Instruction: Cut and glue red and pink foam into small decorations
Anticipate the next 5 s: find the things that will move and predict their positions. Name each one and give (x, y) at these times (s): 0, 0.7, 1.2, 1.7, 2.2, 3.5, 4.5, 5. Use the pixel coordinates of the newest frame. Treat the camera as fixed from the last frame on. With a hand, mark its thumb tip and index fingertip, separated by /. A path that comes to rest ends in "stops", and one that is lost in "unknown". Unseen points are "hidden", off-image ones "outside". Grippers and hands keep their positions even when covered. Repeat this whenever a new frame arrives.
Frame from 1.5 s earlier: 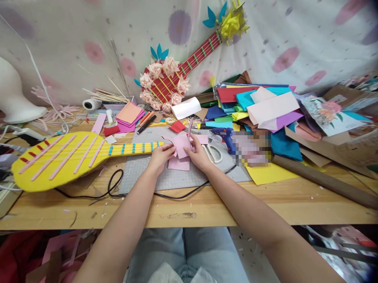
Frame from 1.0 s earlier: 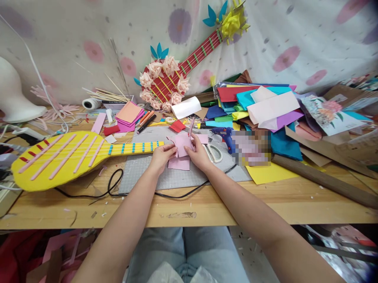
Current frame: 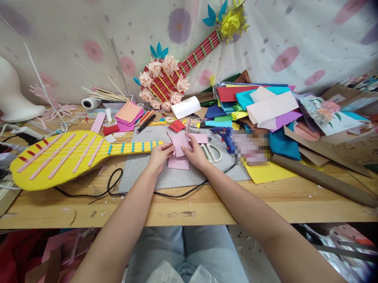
pink foam piece with curved sides: (180, 144) (181, 146) (181, 147) (181, 147) (180, 147) (179, 147) (178, 147) (176, 152)
right hand: (182, 148)/(184, 134) (188, 147)/(186, 144) (186, 149)/(187, 147) (187, 149)/(186, 147) (186, 149)/(185, 146) (185, 149)/(185, 146) (184, 144)/(185, 146) (181, 146)/(184, 151)

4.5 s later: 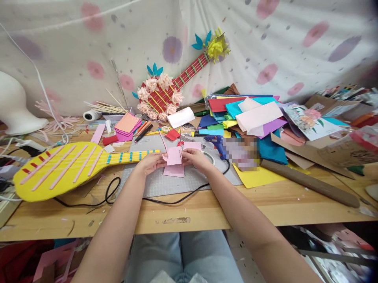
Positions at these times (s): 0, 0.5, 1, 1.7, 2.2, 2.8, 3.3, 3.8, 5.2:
left hand: (168, 156)/(170, 156) (169, 158)/(169, 159) (167, 158)/(168, 156) (171, 157)/(168, 157) (172, 155)/(169, 157) (171, 155)/(169, 155) (171, 156)/(170, 155) (177, 159)/(176, 158) (177, 157)/(175, 158)

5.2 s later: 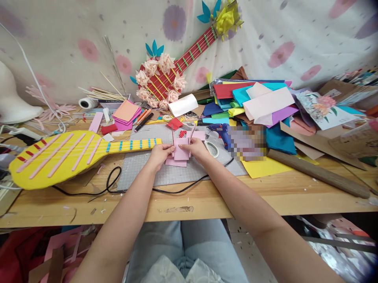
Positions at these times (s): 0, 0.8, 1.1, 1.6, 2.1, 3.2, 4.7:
left hand: (179, 147)/(177, 147) (174, 144)/(173, 143) (176, 145)/(174, 145) (176, 145)/(174, 145) (177, 144)/(174, 145) (170, 138)/(172, 143) (177, 152)/(173, 135)
right hand: (179, 146)/(180, 144) (182, 144)/(184, 142) (182, 147)/(185, 143) (181, 147)/(185, 144) (180, 147)/(185, 144) (182, 144)/(184, 143) (187, 144)/(184, 136)

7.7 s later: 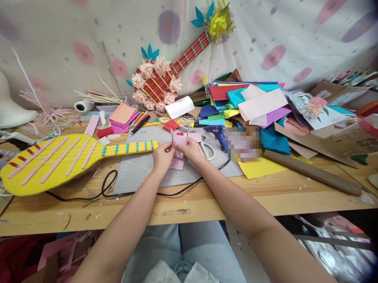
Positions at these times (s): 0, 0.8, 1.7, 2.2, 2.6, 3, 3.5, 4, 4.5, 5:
pink foam piece with curved sides: (179, 146) (163, 140) stops
blue hot glue gun: (218, 132) (218, 132) (215, 125) (191, 139) (191, 138) (190, 138) (190, 139) (189, 139) (189, 140) (214, 126)
left hand: (174, 147)/(175, 142) (167, 144)/(168, 140) (168, 144)/(166, 140) stops

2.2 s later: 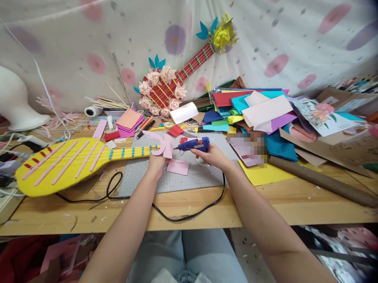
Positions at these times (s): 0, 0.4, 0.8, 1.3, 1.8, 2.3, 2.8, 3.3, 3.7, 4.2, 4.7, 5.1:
pink foam piece with curved sides: (167, 146) (167, 147) (168, 147) (168, 147) (168, 147) (168, 147) (167, 146) (165, 145) (166, 145) (168, 145) (173, 145) (176, 145)
blue hot glue gun: (196, 145) (195, 143) (195, 143) (194, 144) (194, 145) (193, 145) (218, 131) (217, 131) (219, 136) stops
right hand: (191, 150)/(194, 153) (190, 149)/(196, 155) (190, 147)/(196, 155) (190, 150)/(193, 153) (190, 151)/(193, 152) (190, 152)/(193, 153) (211, 135)/(212, 144) (214, 137)/(220, 138) (193, 134)/(197, 133) (171, 148)/(176, 147) (180, 149)/(179, 145) (181, 144)/(180, 148)

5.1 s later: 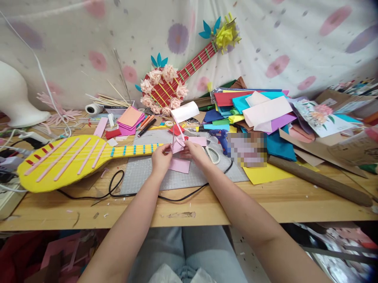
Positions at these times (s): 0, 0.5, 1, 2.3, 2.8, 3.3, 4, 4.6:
left hand: (172, 152)/(173, 145) (172, 155)/(174, 149) (177, 150)/(175, 146) (175, 153)/(176, 144) (175, 154)/(176, 146) (175, 153)/(176, 145) (185, 158)/(170, 137) (182, 154)/(165, 136)
right hand: (183, 142)/(181, 147) (183, 150)/(185, 149) (182, 149)/(182, 146) (181, 150)/(183, 151) (181, 150)/(182, 150) (180, 150)/(182, 151) (180, 145)/(181, 144) (177, 146)/(178, 147)

